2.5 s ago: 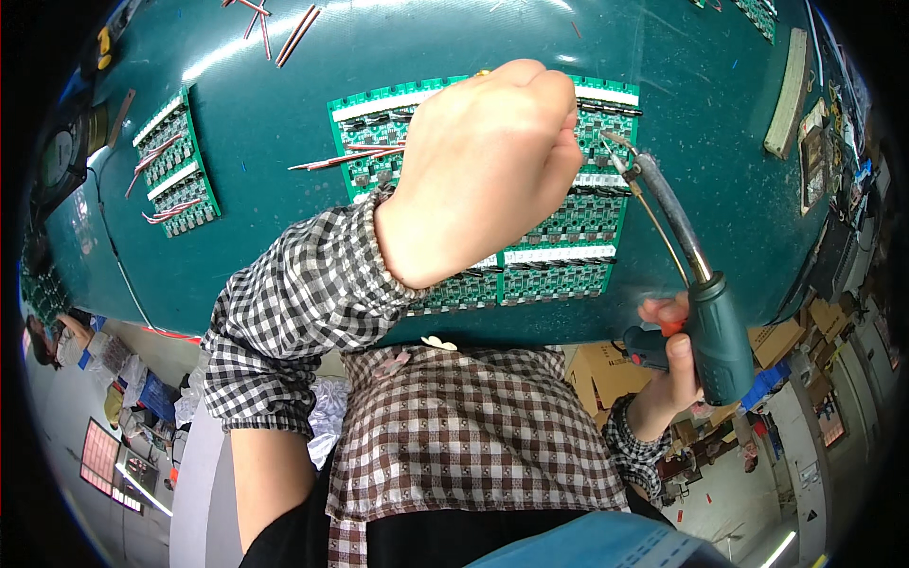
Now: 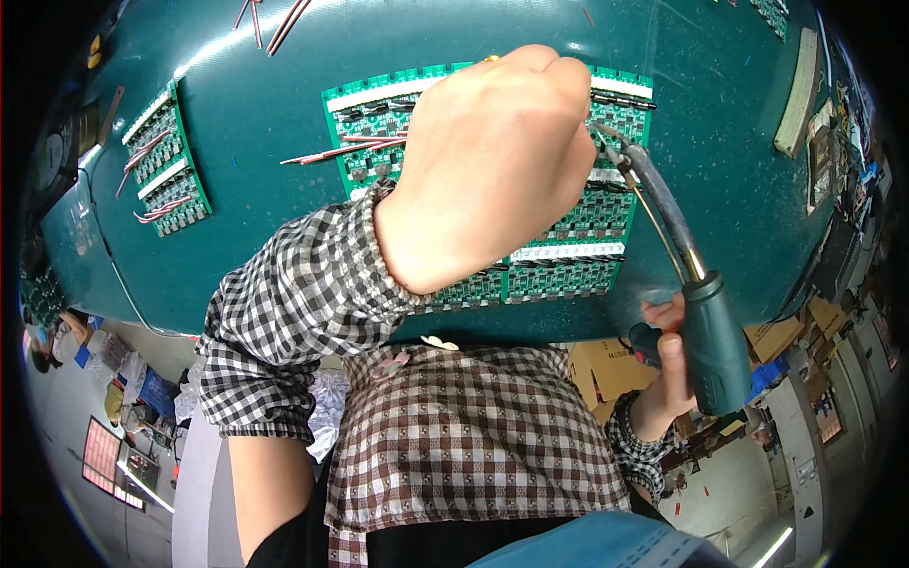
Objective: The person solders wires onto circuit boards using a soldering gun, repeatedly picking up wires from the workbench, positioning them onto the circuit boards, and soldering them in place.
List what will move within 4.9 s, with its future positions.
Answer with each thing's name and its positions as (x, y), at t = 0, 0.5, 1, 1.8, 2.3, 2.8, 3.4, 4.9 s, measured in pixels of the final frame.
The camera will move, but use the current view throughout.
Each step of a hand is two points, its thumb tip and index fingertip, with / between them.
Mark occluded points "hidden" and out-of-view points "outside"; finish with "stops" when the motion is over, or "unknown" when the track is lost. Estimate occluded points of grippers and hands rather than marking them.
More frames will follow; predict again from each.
green soldering gun: (703, 293) (708, 295) (705, 293) (703, 292) (702, 293) (704, 293) (707, 287) (750, 249)
right hand: (651, 340)/(681, 293) (672, 340)/(683, 294) (666, 339)/(680, 290) (666, 339)/(680, 290) (667, 340)/(683, 290) (668, 339)/(681, 292) (668, 339)/(683, 287) (736, 288)/(715, 255)

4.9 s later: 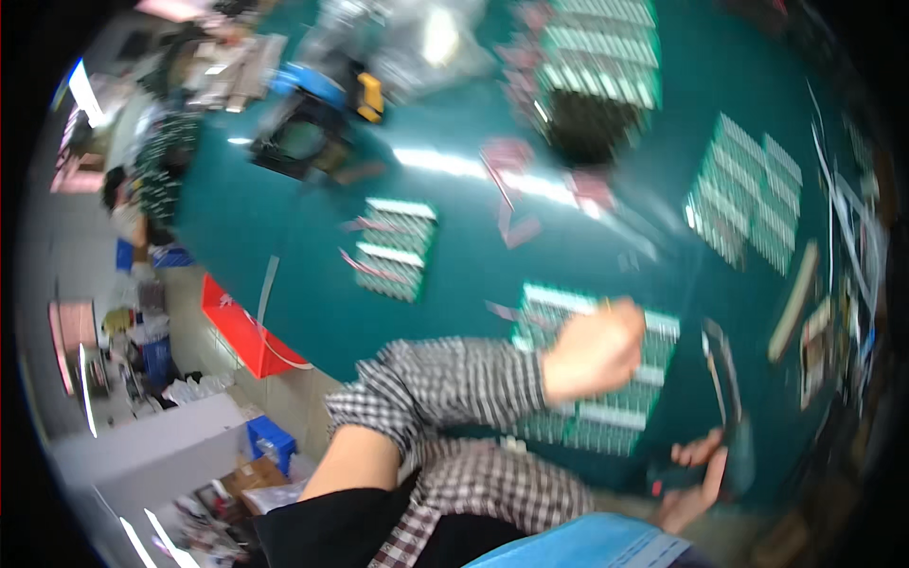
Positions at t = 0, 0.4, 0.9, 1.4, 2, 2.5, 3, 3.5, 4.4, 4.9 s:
green soldering gun: (736, 426) (720, 448) (697, 452) (692, 450) (692, 451) (694, 451) (699, 450) (696, 452) stops
right hand: (722, 453)/(710, 434) (701, 476)/(692, 450) (669, 481)/(678, 456) (662, 479)/(670, 461) (656, 479)/(678, 457) (662, 479)/(671, 461) (664, 479)/(673, 460) (666, 478)/(674, 459) (661, 479)/(668, 463) (661, 477)/(666, 462)

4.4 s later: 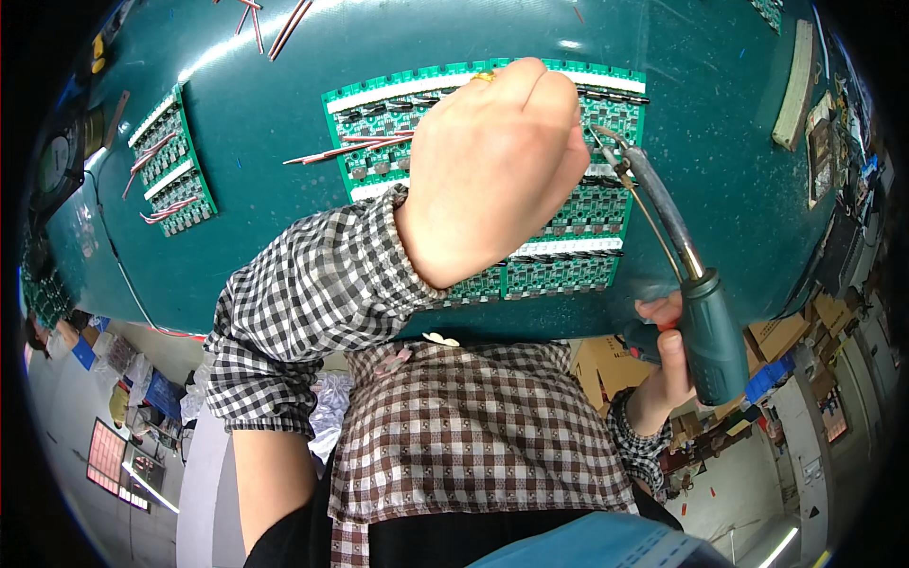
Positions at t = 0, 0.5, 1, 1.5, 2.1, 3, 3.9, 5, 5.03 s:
green soldering gun: (700, 287) (699, 287) (698, 287) (702, 293) (741, 276) (749, 205) (748, 198) (763, 282) (761, 281)
red, white and black wire: (293, 30) (293, 30) (293, 30) (293, 30) (293, 30) (293, 30) (323, 18) hidden hidden
left hand: (559, 128)/(558, 124) (557, 129)/(557, 125) (558, 129)/(557, 123) (560, 130)/(558, 125) (548, 133)/(547, 124) (335, 91)/(327, 34) (325, 23)/(308, 17) (550, 118)/(548, 110) (553, 119)/(552, 111)
right hand: (662, 337)/(667, 300) (663, 336)/(665, 299) (662, 335)/(663, 299) (657, 340)/(673, 296) (719, 322)/(700, 275) (748, 238)/(714, 203) (747, 232)/(716, 203) (751, 326)/(729, 280) (749, 328)/(728, 280)

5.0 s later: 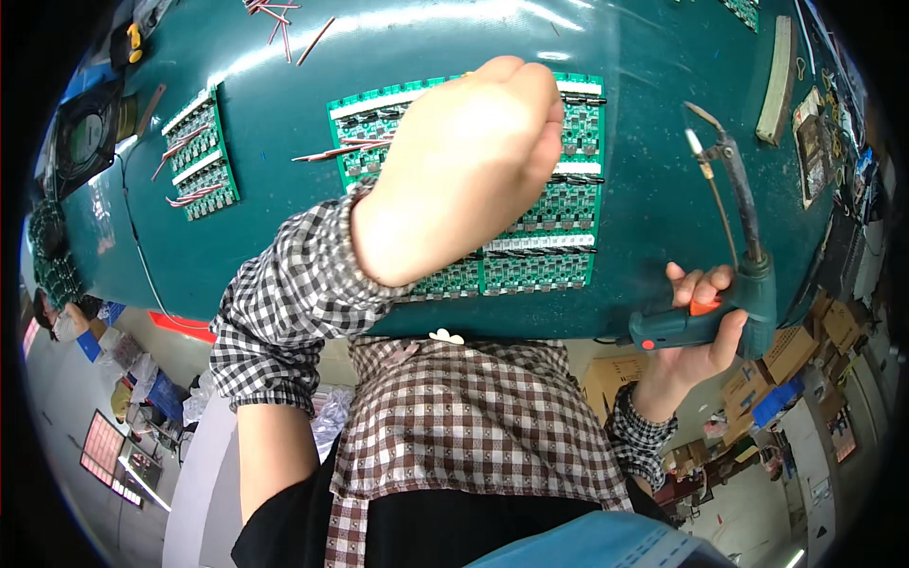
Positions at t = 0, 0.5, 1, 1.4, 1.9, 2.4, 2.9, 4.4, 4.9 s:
green soldering gun: (754, 273) (736, 280) (707, 276) (692, 279) (689, 278) (685, 277) (686, 277) (686, 280) (696, 283)
right hand: (746, 322)/(721, 275) (713, 326)/(700, 283) (674, 325)/(673, 286) (642, 328)/(677, 277) (641, 327)/(674, 278) (640, 325)/(665, 283) (639, 327)/(666, 284) (652, 327)/(665, 284) (656, 333)/(663, 294)

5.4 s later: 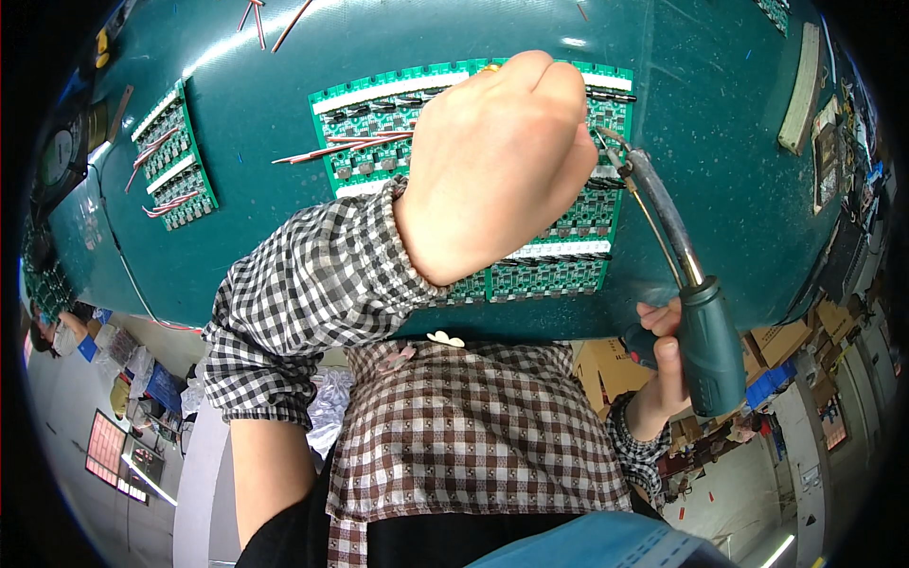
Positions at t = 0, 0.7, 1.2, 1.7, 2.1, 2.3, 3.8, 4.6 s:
green soldering gun: (700, 294) (697, 293) (696, 293) (696, 293) (709, 296) (722, 292) (760, 294) (735, 293)
red, white and black wire: (291, 23) (291, 23) (291, 23) (291, 23) (291, 23) (291, 23) (576, 123) hidden
right hand: (662, 342)/(672, 298) (654, 342)/(677, 290) (657, 341)/(674, 292) (657, 340)/(672, 292) (671, 348)/(667, 314) (685, 347)/(686, 297) (742, 338)/(725, 288) (709, 342)/(701, 292)

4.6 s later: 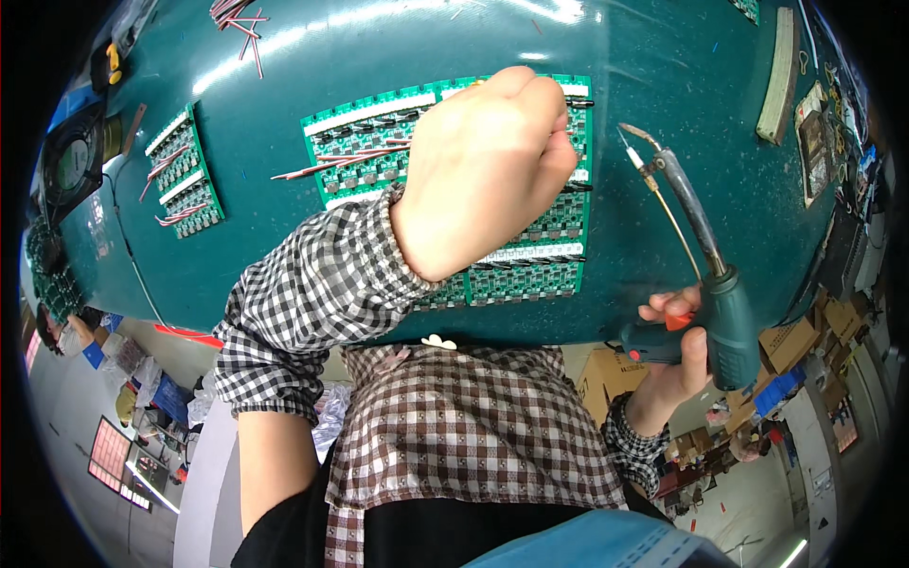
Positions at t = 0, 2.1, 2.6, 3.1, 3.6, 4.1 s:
green soldering gun: (721, 285) (696, 283) (688, 284) (687, 284) (693, 287) (694, 289)
right hand: (697, 335)/(689, 288) (658, 330)/(659, 305) (640, 332)/(678, 280) (636, 332)/(668, 285) (643, 337)/(674, 289) (655, 333)/(668, 288)

